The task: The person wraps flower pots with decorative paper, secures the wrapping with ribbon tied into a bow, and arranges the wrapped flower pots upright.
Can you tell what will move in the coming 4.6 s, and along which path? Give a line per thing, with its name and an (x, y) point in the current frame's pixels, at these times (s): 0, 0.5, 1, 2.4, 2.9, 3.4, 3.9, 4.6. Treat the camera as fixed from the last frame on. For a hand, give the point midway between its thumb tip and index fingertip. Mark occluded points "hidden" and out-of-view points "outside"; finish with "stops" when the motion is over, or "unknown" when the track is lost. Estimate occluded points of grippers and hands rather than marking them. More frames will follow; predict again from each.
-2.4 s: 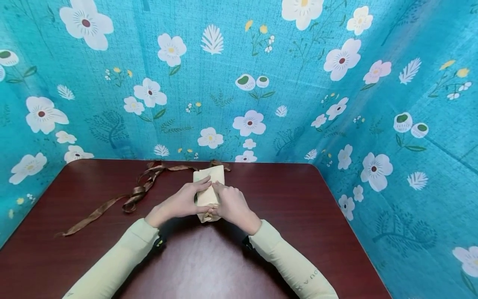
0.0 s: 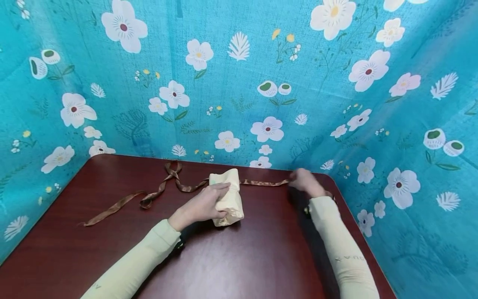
flower pot wrapped in cream paper: (230, 198) (229, 198) (229, 197) (227, 197) (229, 194) (233, 171) (233, 177) (231, 195)
brown satin ribbon: (181, 187) (185, 186) hidden (194, 180) stops
left hand: (232, 205) (232, 203) (233, 202) (228, 206) (230, 201) (235, 177) (236, 183) (233, 202)
right hand: (296, 182) (260, 190) unknown

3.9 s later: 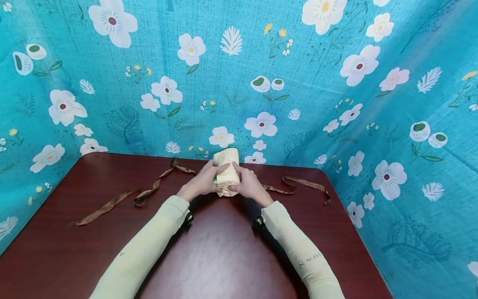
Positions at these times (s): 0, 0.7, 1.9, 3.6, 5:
flower pot wrapped in cream paper: (227, 172) (225, 190) (226, 185) (223, 184) (223, 189)
brown satin ribbon: (186, 169) (186, 169) (186, 169) (190, 181) (258, 179)
left hand: (230, 178) (227, 197) (227, 190) (100, 177) (255, 159)
right hand: (234, 175) (232, 193) (230, 188) stops

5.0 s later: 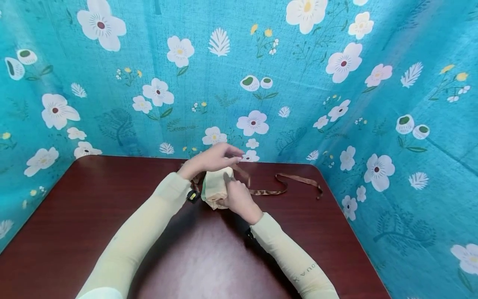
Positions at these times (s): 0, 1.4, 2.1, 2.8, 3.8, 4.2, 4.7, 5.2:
brown satin ribbon: (243, 173) (217, 163) (217, 163) (217, 165) (216, 168) (219, 172) stops
left hand: (246, 156) (225, 191) stops
right hand: (223, 187) (237, 168) (272, 144) (312, 139) (240, 176) (257, 182) (276, 174) (291, 197)

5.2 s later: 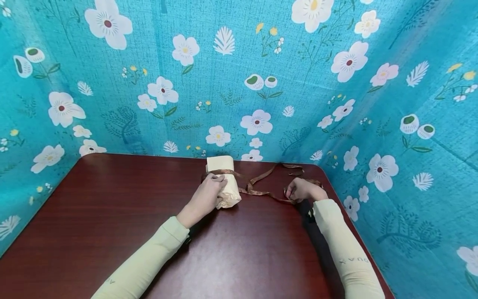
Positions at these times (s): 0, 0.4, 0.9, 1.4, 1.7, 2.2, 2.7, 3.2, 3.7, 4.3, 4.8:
right hand: (294, 197) (301, 167) (289, 129) (266, 111) (245, 103) (198, 105) (186, 127) (221, 169) (207, 165) (239, 173) (243, 177)

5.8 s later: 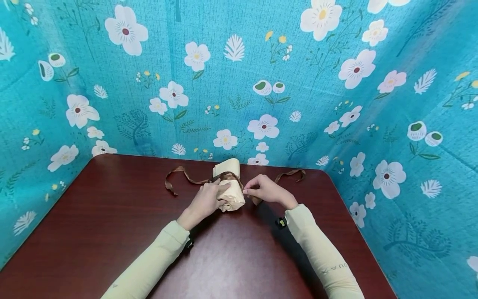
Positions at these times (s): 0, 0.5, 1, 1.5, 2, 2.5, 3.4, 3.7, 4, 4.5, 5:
left hand: (234, 193) (231, 193) (227, 186) (229, 189) (228, 190) (229, 191) stops
right hand: (249, 194) (249, 193) (247, 193) (246, 185) (241, 183) (244, 189) (248, 186) (245, 179) (243, 179) (247, 181) (250, 180)

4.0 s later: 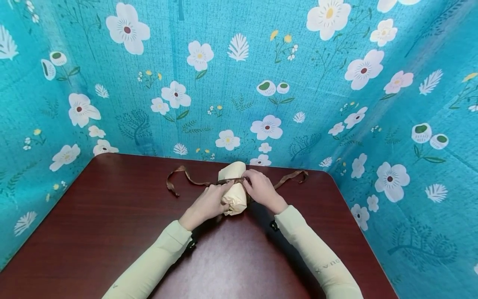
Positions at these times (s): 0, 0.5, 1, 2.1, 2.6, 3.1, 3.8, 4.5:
left hand: (236, 193) (236, 194) (235, 193) (236, 193) (236, 193) (227, 189) (222, 188) (216, 185)
right hand: (246, 181) (250, 182) (253, 182) (332, 181) (283, 186) (249, 186) stops

